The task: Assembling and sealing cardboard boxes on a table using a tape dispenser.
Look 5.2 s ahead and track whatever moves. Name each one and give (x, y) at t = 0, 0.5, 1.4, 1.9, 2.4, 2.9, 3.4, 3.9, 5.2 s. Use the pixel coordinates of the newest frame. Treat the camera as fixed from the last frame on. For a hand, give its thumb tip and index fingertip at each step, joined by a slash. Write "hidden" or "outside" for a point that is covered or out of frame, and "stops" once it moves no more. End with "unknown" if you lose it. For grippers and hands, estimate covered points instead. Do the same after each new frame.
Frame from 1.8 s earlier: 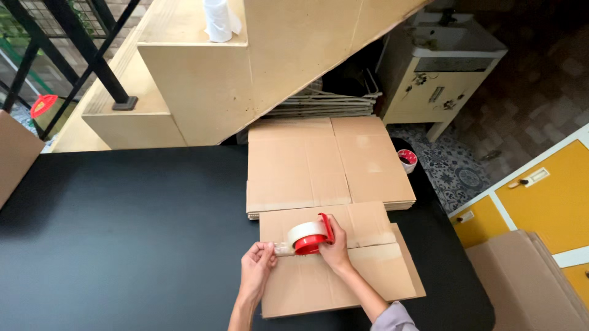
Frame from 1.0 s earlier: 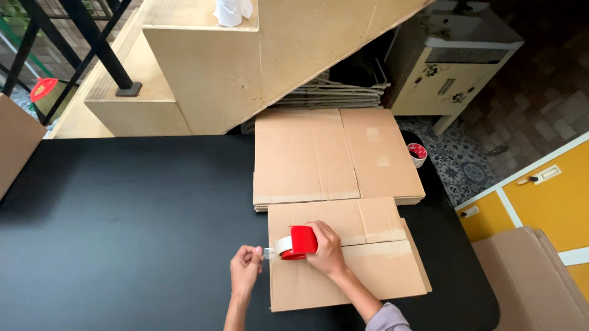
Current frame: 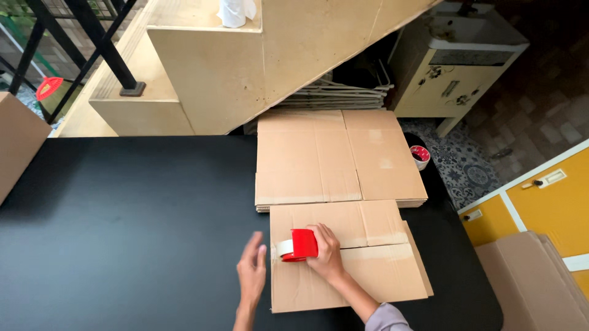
red tape dispenser: (298, 246) (298, 246) (299, 244) (339, 242) (403, 227) (419, 238) (415, 240) (412, 240) (404, 247)
left hand: (266, 251)/(253, 236) (262, 276)/(270, 256) (306, 271)/(266, 236) (304, 269)/(265, 235) (302, 269)/(267, 235) (301, 269)/(268, 236) (296, 269)/(281, 249) (329, 273)/(318, 250) (423, 276)/(405, 244)
right hand: (309, 247)/(305, 235) (308, 245)/(304, 235) (311, 248)/(309, 235) (354, 247)/(348, 230) (412, 236)/(411, 216) (426, 249)/(423, 230) (420, 244)/(419, 226) (417, 245)/(418, 228) (403, 243)/(407, 240)

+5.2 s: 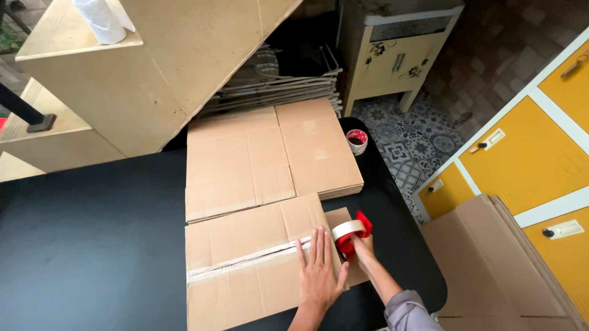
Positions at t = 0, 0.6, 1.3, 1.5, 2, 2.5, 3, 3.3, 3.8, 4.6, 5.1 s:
red tape dispenser: (351, 234) (353, 229) (360, 230) (349, 231) (355, 234) (351, 235) (344, 231) (348, 230) (346, 231) (357, 235) (405, 243)
left hand: (348, 264)/(329, 235) (346, 266)/(328, 235) (344, 268)/(326, 236) (346, 268)/(326, 235) (343, 246)/(334, 216) (341, 245)/(332, 223) (339, 243)/(334, 218) (345, 244)/(332, 221) (344, 234)/(335, 230) (339, 236)/(334, 230) (328, 234)/(322, 222)
right hand: (348, 230)/(354, 225) (350, 227)/(356, 230) (356, 215)/(354, 226) (344, 230)/(338, 232) (346, 234)/(344, 231) (357, 251)/(368, 229) (339, 244)/(335, 216) (348, 246)/(340, 222) (341, 241)/(339, 220) (349, 237)/(352, 219) (371, 249)/(370, 227)

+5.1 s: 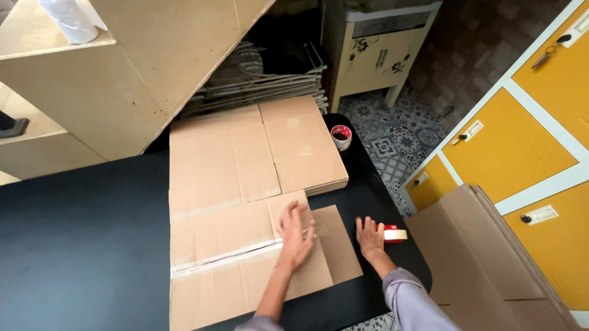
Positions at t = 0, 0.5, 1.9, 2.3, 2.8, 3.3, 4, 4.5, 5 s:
red tape dispenser: (391, 234) (373, 231) stops
cardboard box: (248, 259) (249, 259) (249, 256) (250, 256) (246, 255) (245, 253) (246, 254) (249, 260) (245, 285)
left hand: (315, 229)/(308, 218) (253, 267)/(254, 254) (254, 266)/(253, 251) (256, 265)/(253, 250) (302, 251)/(300, 229) (206, 284)/(205, 258) (226, 238)/(218, 213) (249, 223)/(240, 213) (238, 258)/(226, 241)
right hand: (359, 242)/(358, 220) (344, 233)/(342, 225) (326, 234)/(315, 223) (329, 254)/(326, 242) (306, 243)/(307, 218) (302, 242)/(304, 218) (233, 310)/(240, 261) (247, 325)/(241, 272) outside/(233, 312)

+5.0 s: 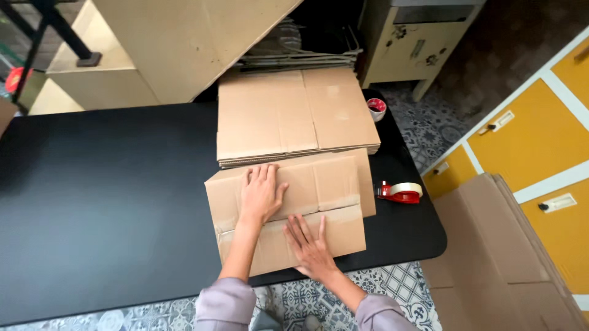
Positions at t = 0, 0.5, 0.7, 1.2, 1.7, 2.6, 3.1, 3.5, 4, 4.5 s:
cardboard box: (288, 213) (287, 203) (288, 201) (285, 198) (285, 208) (294, 211) (293, 205) (282, 209) stops
left hand: (285, 189)/(275, 174) (288, 228)/(284, 214) (280, 236)/(288, 223) (268, 210)/(272, 207) (276, 180)/(275, 164) (287, 242)/(286, 224) (281, 217)/(270, 201) (270, 233)/(265, 219) (289, 268)/(281, 245) (269, 222)/(261, 201)
right hand: (295, 267)/(281, 228) (299, 269)/(285, 246) (305, 270)/(288, 246) (281, 182)/(278, 159) (278, 220)/(285, 191) (289, 265)/(271, 253) (291, 275)/(280, 255) (334, 204)/(325, 186) (298, 252)/(302, 231) (293, 253)/(298, 243)

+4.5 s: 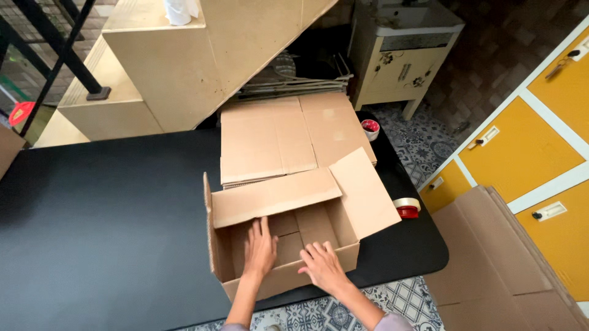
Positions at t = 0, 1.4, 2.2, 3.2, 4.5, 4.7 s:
cardboard box: (287, 230) (292, 219) (291, 218) (288, 221) stops
left hand: (275, 242)/(266, 222) (234, 233)/(232, 223) (247, 243)/(238, 227) (218, 258)/(230, 235) (240, 255)/(227, 242) (254, 241)/(244, 215)
right hand: (300, 272)/(304, 261) (290, 269)/(301, 257) (352, 236)/(364, 222) (364, 245)/(342, 226) (300, 244)/(303, 223) (292, 249)/(295, 224)

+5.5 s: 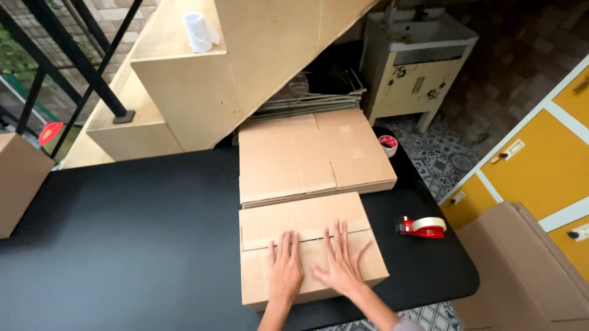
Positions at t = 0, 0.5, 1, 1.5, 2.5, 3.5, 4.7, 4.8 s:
red tape dispenser: (422, 227) (422, 227) (422, 227) (422, 227) (422, 227) (418, 236) (337, 232) (337, 230)
left hand: (294, 257)/(297, 238) (298, 264)/(294, 242) (310, 265)/(307, 241) (335, 257)/(329, 238) (333, 257)/(331, 236) (332, 259)/(331, 235) (298, 247)/(303, 239) (300, 246)/(305, 242)
right hand: (312, 268)/(325, 228) (320, 257)/(326, 234) (330, 255)/(329, 236) (338, 252)/(334, 236) (345, 252)/(339, 234) (433, 240)/(429, 229) (351, 235)/(355, 220) (351, 236)/(355, 220)

